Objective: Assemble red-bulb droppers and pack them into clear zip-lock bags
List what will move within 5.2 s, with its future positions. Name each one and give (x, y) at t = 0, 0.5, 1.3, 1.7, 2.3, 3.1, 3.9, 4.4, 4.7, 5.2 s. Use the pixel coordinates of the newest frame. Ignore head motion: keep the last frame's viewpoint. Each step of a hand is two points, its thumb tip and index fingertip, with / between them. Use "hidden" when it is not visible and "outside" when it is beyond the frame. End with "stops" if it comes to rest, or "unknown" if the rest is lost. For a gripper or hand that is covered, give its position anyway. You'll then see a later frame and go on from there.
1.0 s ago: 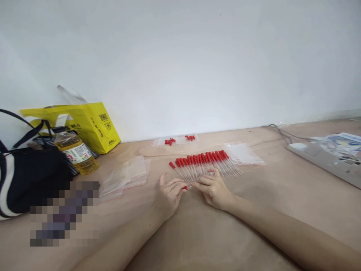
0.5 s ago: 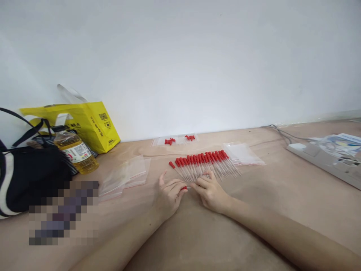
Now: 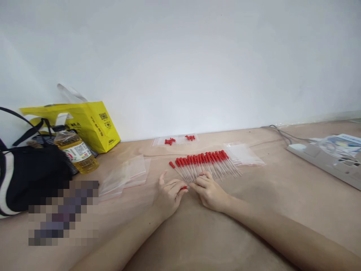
red-bulb dropper: (188, 187) (188, 189) (180, 180) (169, 173) (172, 168) (175, 169) stops
clear zip-lock bag: (245, 154) (245, 154) (245, 154) (245, 154) (245, 154) (245, 154) (241, 155) (181, 195) (182, 196) (179, 198)
left hand: (186, 188)/(187, 190) (186, 190)/(186, 193) (178, 176)/(171, 172) (172, 166)/(164, 165) (175, 161)/(172, 160) (171, 163)/(171, 160) (169, 177)/(170, 170) (169, 180)/(173, 175) (187, 213)/(190, 191) (190, 211)/(191, 186)
right hand: (198, 188)/(189, 189) (198, 191)/(189, 191) (193, 190)/(182, 179) (198, 187)/(190, 180) (201, 184)/(194, 179) (203, 181)/(197, 180) (242, 156)/(242, 158) (190, 204)/(188, 203) (202, 191)/(204, 191) (201, 207)/(197, 202)

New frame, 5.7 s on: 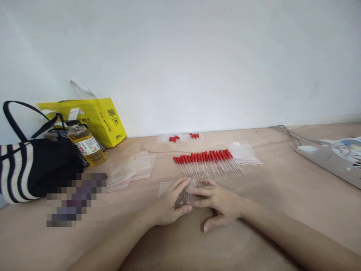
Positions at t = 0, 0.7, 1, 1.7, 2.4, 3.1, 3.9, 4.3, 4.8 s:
clear zip-lock bag: (180, 193) (184, 196) (183, 196) (182, 197) (192, 193) (188, 195) (192, 190) (195, 194) (196, 195)
red-bulb dropper: hidden hidden (203, 165) (211, 171) (210, 184) (200, 194) (200, 188) (203, 196) (197, 199)
left hand: (190, 209)/(190, 179) (192, 210)/(192, 181) (191, 210)/(191, 181) (193, 209)/(192, 182) (203, 204)/(202, 179) (197, 207)/(198, 184) (193, 210)/(195, 190) (190, 212)/(193, 189) (190, 211)/(193, 191)
right hand: (206, 233)/(188, 208) (202, 168)/(202, 170) (196, 161)/(199, 161) (208, 168)/(211, 163) (214, 178)/(217, 176) (207, 198)/(210, 193) (206, 185)/(208, 185) (212, 191)/(214, 188) (206, 197)/(209, 196)

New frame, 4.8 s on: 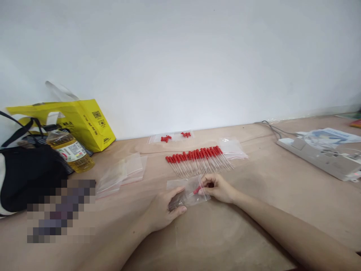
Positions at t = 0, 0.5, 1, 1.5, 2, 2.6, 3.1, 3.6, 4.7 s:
red-bulb dropper: hidden hidden (208, 158) (208, 155) (216, 175) (198, 191) (189, 197) stops
right hand: (198, 193)/(201, 192) (199, 187)/(200, 188) (201, 149)/(203, 145) (206, 139)/(207, 143) (220, 157)/(222, 164) (208, 185)/(207, 182) (200, 191)/(203, 183) (213, 157)/(214, 159) unknown

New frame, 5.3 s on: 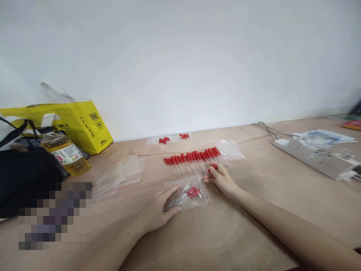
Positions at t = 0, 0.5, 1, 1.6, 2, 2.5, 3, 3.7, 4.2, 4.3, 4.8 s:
red-bulb dropper: (208, 172) (193, 184) (185, 190) stops
red-bulb dropper: hidden hidden hidden (212, 158) (216, 156) (214, 174) (197, 191) (189, 196) (185, 199) stops
right hand: (209, 165)/(212, 165) (200, 176)/(203, 176) (197, 180)/(195, 185) (204, 151)/(205, 152) (213, 143)/(214, 145) (218, 158)/(220, 164) (207, 185)/(210, 184) (198, 192)/(201, 192) (209, 149)/(210, 148) (207, 151)/(209, 150) (218, 142)/(220, 147)

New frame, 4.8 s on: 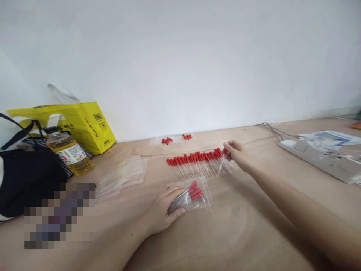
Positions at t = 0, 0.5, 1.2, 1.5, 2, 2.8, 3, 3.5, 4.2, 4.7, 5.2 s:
clear zip-lock bag: (189, 195) (189, 194) (189, 195) (187, 195) (187, 195) (187, 191) (187, 190) (187, 190) (184, 188) (167, 182) (162, 178)
red-bulb dropper: (186, 196) (187, 195) (187, 196) (186, 195) (185, 194) (184, 190) (183, 190) (184, 190) (182, 185) (166, 180) (163, 175)
red-bulb dropper: (188, 198) (189, 197) (188, 198) (187, 198) (185, 197) (184, 194) (184, 193) (185, 193) (182, 189) (164, 182) (160, 177)
red-bulb dropper: (187, 191) (188, 191) (188, 191) (187, 191) (185, 190) (185, 187) (184, 186) (185, 186) (182, 182) (168, 178) (165, 174)
red-bulb dropper: (189, 201) (189, 200) (189, 201) (188, 200) (186, 200) (185, 197) (184, 196) (185, 196) (182, 192) (163, 185) (158, 178)
red-bulb dropper: (222, 162) (217, 178) (203, 194) (199, 200) (191, 201) (188, 199) (186, 198) (187, 197) (183, 195) (161, 186) (156, 180)
left hand: (184, 210)/(187, 191) (184, 209)/(187, 191) (184, 210)/(187, 190) (184, 209)/(187, 190) (184, 209)/(186, 189) (179, 202)/(179, 187) (178, 201)/(178, 186) (178, 201)/(181, 190) (173, 197)/(181, 189) (175, 198)/(171, 198) (165, 190)/(164, 193)
right hand: (223, 143)/(224, 148) (219, 161)/(222, 167) (211, 186)/(214, 185) (209, 201)/(208, 198) (204, 198)/(205, 198) (202, 199)/(202, 197) (201, 195)/(202, 194) (207, 176)/(209, 179) (197, 177)/(202, 180) (182, 185)/(178, 180) (185, 187)/(176, 182)

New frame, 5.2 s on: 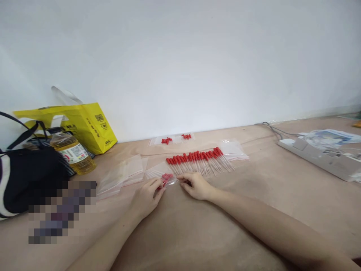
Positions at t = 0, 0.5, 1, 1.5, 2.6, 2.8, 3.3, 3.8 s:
left hand: (164, 188)/(163, 191) (159, 200)/(160, 195) (159, 196)/(162, 195) (157, 194)/(161, 195) (158, 194)/(162, 195) (159, 194)/(162, 194) (165, 192)/(169, 190) (165, 193)/(168, 193)
right hand: (184, 185)/(175, 181) (178, 180)/(177, 181) (179, 180)/(180, 181) (177, 181)/(178, 182) (177, 182)/(181, 184) (176, 182)/(180, 184) (170, 189)/(173, 190) (171, 190)/(173, 192)

